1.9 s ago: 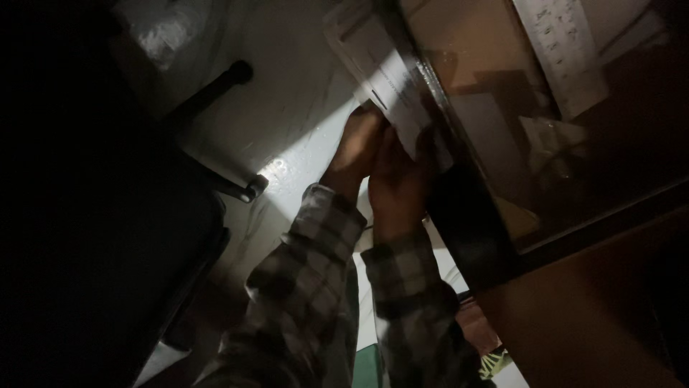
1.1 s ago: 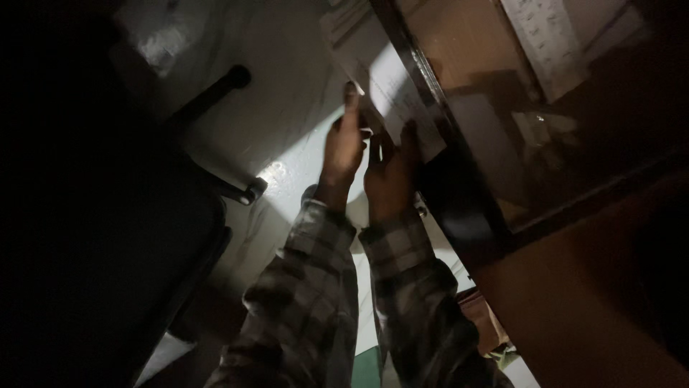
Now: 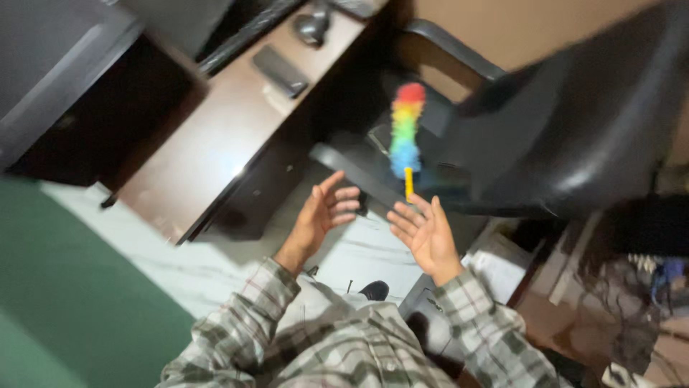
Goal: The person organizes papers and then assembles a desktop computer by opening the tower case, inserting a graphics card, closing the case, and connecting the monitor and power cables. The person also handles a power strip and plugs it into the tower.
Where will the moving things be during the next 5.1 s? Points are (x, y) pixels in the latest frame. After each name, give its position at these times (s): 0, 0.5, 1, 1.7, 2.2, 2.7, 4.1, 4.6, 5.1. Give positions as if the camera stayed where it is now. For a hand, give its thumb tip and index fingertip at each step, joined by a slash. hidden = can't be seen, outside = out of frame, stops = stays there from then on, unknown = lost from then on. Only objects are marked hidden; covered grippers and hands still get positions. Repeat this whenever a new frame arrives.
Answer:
black computer tower: (81, 81) (81, 81) (81, 81) (81, 81) (81, 81) (81, 81) (109, 87) (90, 102) outside
left hand: (314, 187)/(341, 175) (98, 198)/(156, 170) (6, 200)/(56, 171) outside outside outside outside/(44, 85) outside/(6, 93) outside
right hand: (437, 201)/(409, 198) (263, 142)/(247, 154) (162, 80)/(160, 101) (96, 54)/(106, 73) (41, 109)/(60, 113) (81, 137)/(98, 120) (141, 157)/(158, 150) (138, 196)/(163, 181) (57, 172)/(110, 158)

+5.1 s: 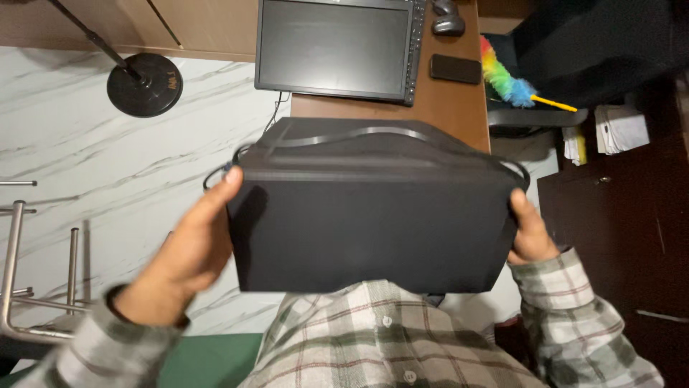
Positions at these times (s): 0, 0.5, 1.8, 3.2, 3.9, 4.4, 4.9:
black computer tower: (375, 205) (379, 125) (390, 122) (390, 122) (390, 122) (391, 137) (393, 151)
black power cord: (377, 131) (377, 131) (375, 75) (432, 223) hidden hidden hidden
left hand: (231, 171)/(270, 167) (291, 78)/(282, 77) (174, 223)/(208, 237) (340, 228)/(344, 213) (351, 205)/(344, 195) (340, 208)/(342, 203) (346, 191)/(348, 179)
right hand: (524, 191)/(477, 182) (508, 77)/(476, 85) (456, 190)/(439, 185) (457, 154)/(455, 162) (367, 218)/(371, 209) (381, 210)/(390, 203) (362, 201)/(361, 188)

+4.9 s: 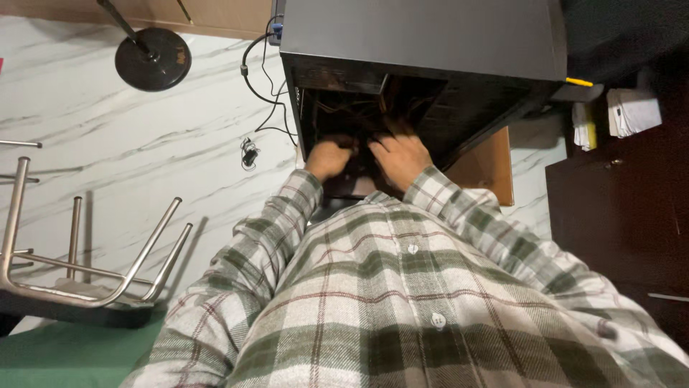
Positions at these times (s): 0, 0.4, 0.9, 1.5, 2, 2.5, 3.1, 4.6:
black computer tower: (422, 70) (424, 71) (445, 75) (441, 84) (447, 89) (438, 88) (441, 83) (433, 91)
black power cord: hidden hidden hidden hidden (457, 189) (457, 189) (457, 189) (441, 192)
left hand: (361, 146)/(363, 135) (384, 149)/(376, 134) (403, 114)/(396, 106) (375, 138)/(379, 120) (345, 187)/(350, 177) (339, 185)/(347, 172) (335, 188)/(323, 189) (320, 162)/(314, 152)
right hand: (377, 156)/(376, 144) (388, 158)/(394, 156) (415, 175)/(419, 172) (402, 184)/(403, 186) (371, 196)/(372, 179) (363, 188)/(367, 189) (370, 179)/(370, 172) (443, 184)/(469, 181)

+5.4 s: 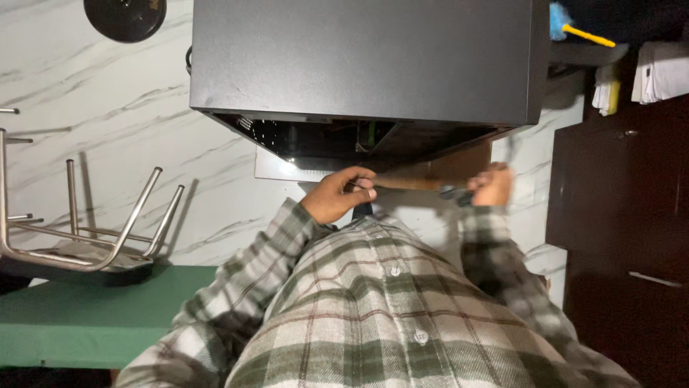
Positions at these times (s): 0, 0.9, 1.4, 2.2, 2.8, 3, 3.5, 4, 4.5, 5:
black computer tower: (368, 75) (368, 75) (368, 75) (367, 51) (375, 50) (371, 46) (384, 55) (374, 58) stops
black power cord: (463, 194) (134, 156) (55, 123) (187, 7) (211, 9) (218, 9) (239, 4) (246, 39) (258, 45) (252, 46)
left hand: (373, 191)/(374, 173) (226, 203)/(239, 185) (146, 160)/(167, 76) (239, 28)/(248, 24) (252, 28)/(254, 17) (256, 26)/(261, 21) (265, 13)/(271, 12) (265, 43)/(266, 22) (278, 39)/(277, 37) (277, 51)/(279, 28)
right hand: (493, 149)/(491, 150) (214, 162)/(174, 129) (114, 129)/(117, 117) (261, 48)/(255, 9) (269, 53)/(265, 1) (265, 52)/(259, 1) (279, 49)/outside (271, 51)/(263, 1) (266, 53)/(255, 0) (263, 53)/outside

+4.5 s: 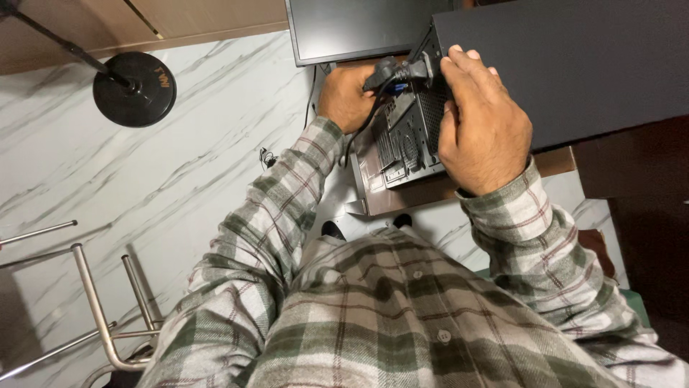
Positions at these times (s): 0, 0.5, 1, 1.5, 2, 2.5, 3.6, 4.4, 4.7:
black computer tower: (544, 81) (546, 83) (548, 80) (542, 78) (547, 83) (543, 85) (546, 85) (560, 84) (536, 78)
black power cord: (377, 97) (375, 100) (368, 110) (358, 120) (363, 125) (341, 182) (364, 122) (408, 102) (408, 102)
left hand: (389, 86)/(386, 85) (396, 97)/(391, 77) (363, 81)/(359, 79) (310, 101)/(319, 94) (345, 62)/(344, 61) (292, 156)/(307, 165) (363, 177)/(367, 166) (408, 174)/(382, 133) (361, 173)/(360, 145)
right hand: (454, 102)/(449, 61) (452, 103)/(448, 60) (455, 95)/(449, 55) (449, 96)/(450, 56) (447, 97)/(451, 58) (448, 98)/(453, 64) (438, 102)/(444, 72) (685, 59)/outside (671, 75)/(670, 28)

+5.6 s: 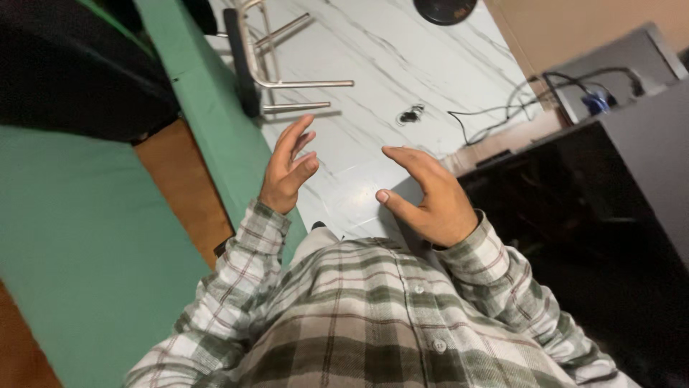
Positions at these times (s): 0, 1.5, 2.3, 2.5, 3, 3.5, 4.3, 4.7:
black vented side panel: (223, 248) (238, 283) (216, 287) (197, 285) (180, 237) (252, 182) (404, 191) (471, 228)
left hand: (313, 162)/(307, 118) (268, 300)/(269, 306) (248, 334)/(253, 326) (228, 325)/(228, 317) (198, 284)/(196, 267) (183, 306)/(218, 277) (262, 106)/(296, 135) (343, 110)/(375, 108)
right hand: (383, 197)/(387, 151) (282, 250)/(272, 244) (273, 256)/(267, 252) (266, 247)/(260, 244) (262, 202)/(250, 185) (346, 98)/(329, 92) (522, 255)/(500, 239) (555, 310)/(527, 292)

